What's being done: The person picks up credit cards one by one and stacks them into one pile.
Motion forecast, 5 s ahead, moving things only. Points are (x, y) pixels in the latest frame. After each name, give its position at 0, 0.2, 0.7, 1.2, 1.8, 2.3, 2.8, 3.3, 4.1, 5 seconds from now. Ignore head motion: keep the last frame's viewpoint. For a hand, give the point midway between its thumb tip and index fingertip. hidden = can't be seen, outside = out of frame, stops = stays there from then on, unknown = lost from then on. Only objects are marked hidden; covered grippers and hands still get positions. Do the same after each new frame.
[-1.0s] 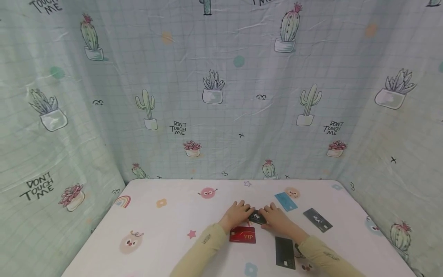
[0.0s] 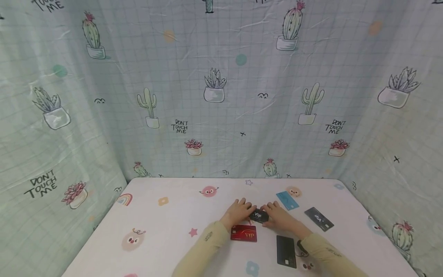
black VIP card: (260, 215) (260, 216) (259, 215) (259, 215) (258, 214) (257, 214) (253, 216) (250, 220) (244, 227) (244, 232)
left hand: (251, 215) (252, 214) (252, 214) (251, 214) (251, 216) (249, 217) (246, 218) (241, 223) (234, 228) (234, 233)
right hand: (260, 219) (260, 219) (261, 219) (261, 218) (261, 216) (260, 216) (257, 219) (255, 222) (251, 229) (251, 233)

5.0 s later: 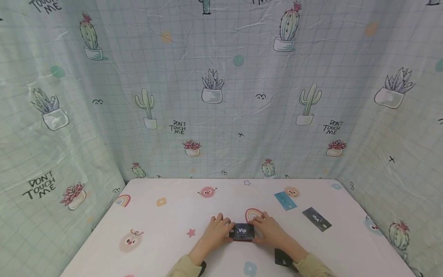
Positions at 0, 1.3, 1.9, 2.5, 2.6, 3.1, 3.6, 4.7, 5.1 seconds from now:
left hand: (232, 233) (232, 236) (232, 236) (232, 236) (232, 235) (232, 235) (236, 239) (279, 274) (277, 276)
right hand: (249, 233) (249, 236) (249, 236) (250, 237) (250, 237) (253, 237) (263, 242) (285, 247) (284, 249)

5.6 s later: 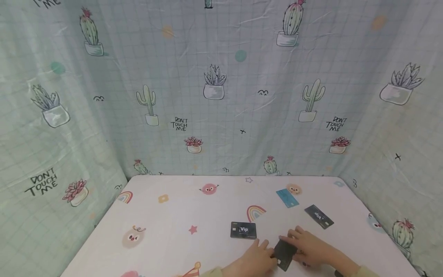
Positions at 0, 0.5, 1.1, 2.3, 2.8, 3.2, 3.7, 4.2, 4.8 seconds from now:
left hand: (274, 272) (275, 269) (273, 266) (276, 265) stops
right hand: (284, 250) (285, 256) (287, 258) stops

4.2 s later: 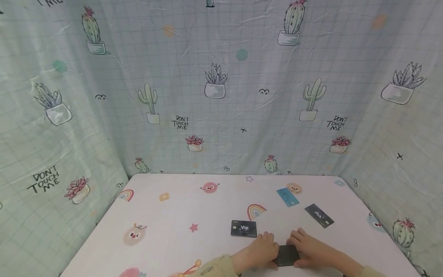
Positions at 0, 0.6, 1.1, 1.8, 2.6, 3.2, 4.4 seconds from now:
plain black chip card: (286, 255) (286, 255) (287, 256) (286, 254) (279, 246) (264, 240) (245, 227)
left hand: (274, 261) (275, 261) (275, 261) (276, 256) (269, 249) (255, 242) (234, 229)
right hand: (289, 257) (289, 258) (288, 259) (288, 256) (280, 249) (267, 241) (252, 229)

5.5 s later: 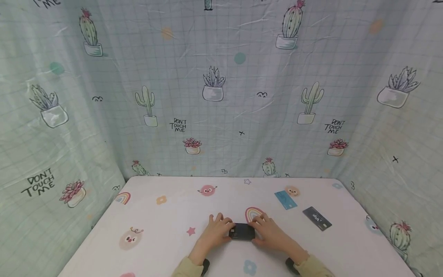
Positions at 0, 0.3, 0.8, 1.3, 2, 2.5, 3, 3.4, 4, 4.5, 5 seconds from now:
left hand: (231, 233) (231, 233) (231, 234) (230, 234) (231, 234) (231, 230) (236, 224) (242, 221) (252, 211) (263, 202) (267, 202)
right hand: (249, 234) (248, 234) (248, 235) (248, 235) (251, 236) (257, 235) (269, 230) (276, 226) (284, 214) (288, 204) (288, 204)

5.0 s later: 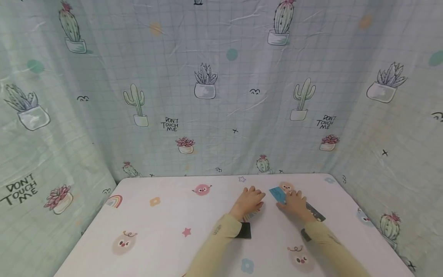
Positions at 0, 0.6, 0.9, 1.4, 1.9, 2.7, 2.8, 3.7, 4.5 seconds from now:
light blue card: (280, 195) (276, 199) (274, 203) (272, 206) stops
left hand: (262, 200) (263, 203) (262, 205) (262, 211) stops
right hand: (283, 201) (279, 202) (278, 206) (276, 208) stops

